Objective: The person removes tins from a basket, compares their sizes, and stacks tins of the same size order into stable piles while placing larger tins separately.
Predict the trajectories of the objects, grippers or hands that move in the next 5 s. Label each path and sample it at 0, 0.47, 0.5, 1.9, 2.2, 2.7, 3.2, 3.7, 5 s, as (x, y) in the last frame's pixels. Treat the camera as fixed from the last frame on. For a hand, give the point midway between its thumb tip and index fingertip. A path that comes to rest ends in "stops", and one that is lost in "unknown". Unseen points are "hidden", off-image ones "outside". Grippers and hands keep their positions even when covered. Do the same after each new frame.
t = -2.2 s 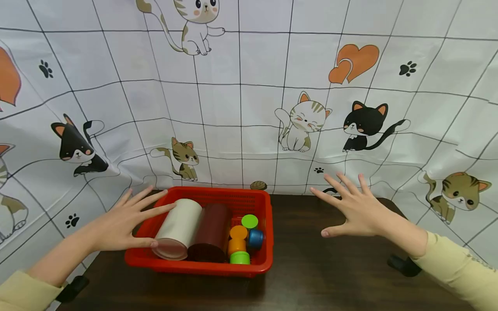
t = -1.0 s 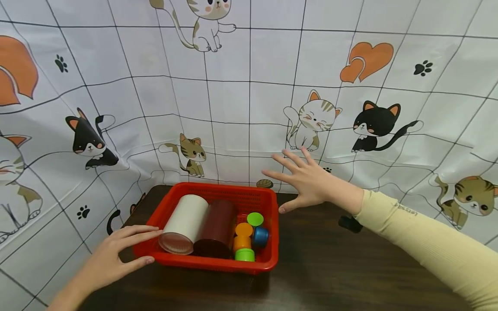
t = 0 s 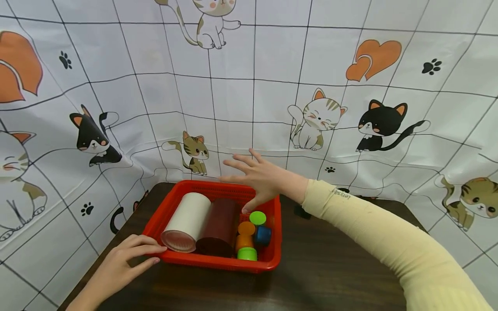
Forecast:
small blue tin: (263, 236) (263, 236) (263, 236) (263, 236) (263, 236) (262, 234) (259, 224) (256, 220) (276, 196)
right hand: (229, 195) (236, 204) (237, 204) (253, 234) (255, 235) (255, 236) (250, 227) (249, 221) (272, 195)

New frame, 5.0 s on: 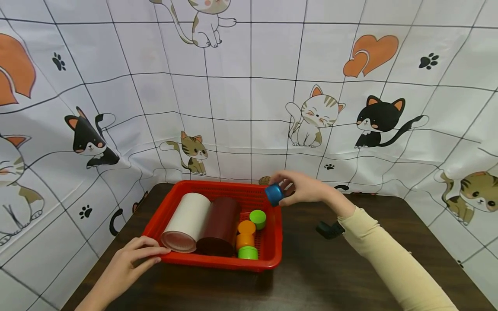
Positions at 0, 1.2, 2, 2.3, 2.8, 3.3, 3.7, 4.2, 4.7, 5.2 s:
small blue tin: (275, 194) (301, 189) (305, 201) (303, 204) (300, 214) (299, 224) (299, 230) stops
right hand: (271, 194) (297, 188) (299, 200) (298, 204) (296, 214) (295, 224) (295, 229) (295, 231) (296, 231) (293, 219)

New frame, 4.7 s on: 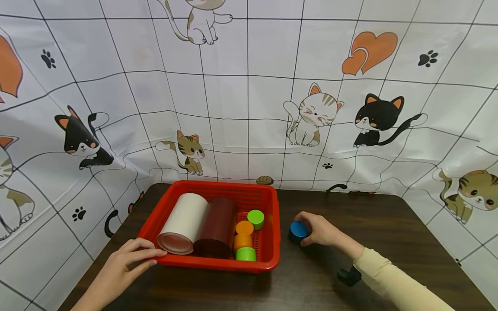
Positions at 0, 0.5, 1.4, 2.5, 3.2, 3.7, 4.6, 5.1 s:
small green tin: (256, 219) (256, 219) (256, 219) (256, 219) (254, 216) (254, 205) (287, 196) (297, 205)
right hand: (294, 230) (292, 219) (253, 199) (247, 218) (249, 220) (249, 207) (277, 196) (289, 204)

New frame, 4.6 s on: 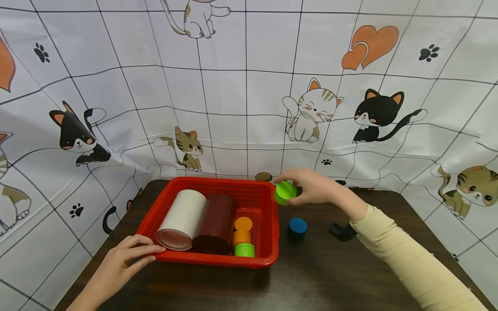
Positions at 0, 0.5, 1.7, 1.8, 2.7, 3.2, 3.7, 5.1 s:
small green tin: (286, 193) (296, 201) (300, 215) (299, 216) (299, 221) (299, 221) (298, 226) (298, 226)
right hand: (276, 193) (288, 201) (292, 213) (293, 215) (294, 220) (294, 219) (286, 208) (240, 215)

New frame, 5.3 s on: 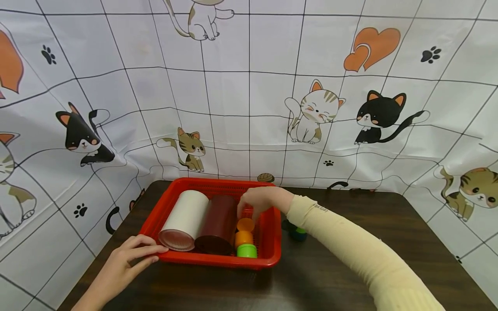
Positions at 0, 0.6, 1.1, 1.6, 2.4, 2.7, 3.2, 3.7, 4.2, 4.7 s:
small orange tin: (245, 225) (246, 224) (246, 222) (247, 223) (249, 224) (249, 224) (248, 223) (247, 219) (246, 212) (261, 200)
right hand: (243, 221) (245, 223) (244, 222) (243, 224) (246, 225) (246, 226) (246, 226) (244, 222) (242, 215) (254, 203)

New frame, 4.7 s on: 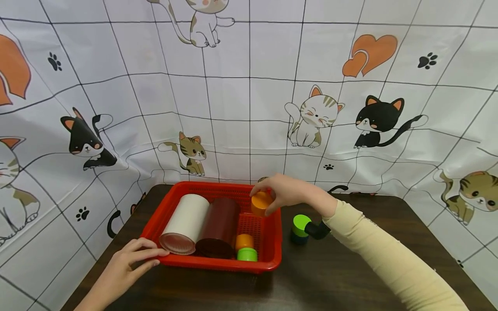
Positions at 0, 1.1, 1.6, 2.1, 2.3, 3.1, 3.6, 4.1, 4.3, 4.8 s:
small orange tin: (261, 203) (302, 201) (305, 210) (306, 215) stops
right hand: (255, 206) (293, 202) (296, 211) (299, 215) (298, 215) (298, 216) (295, 210) (266, 208) (255, 213) (243, 234)

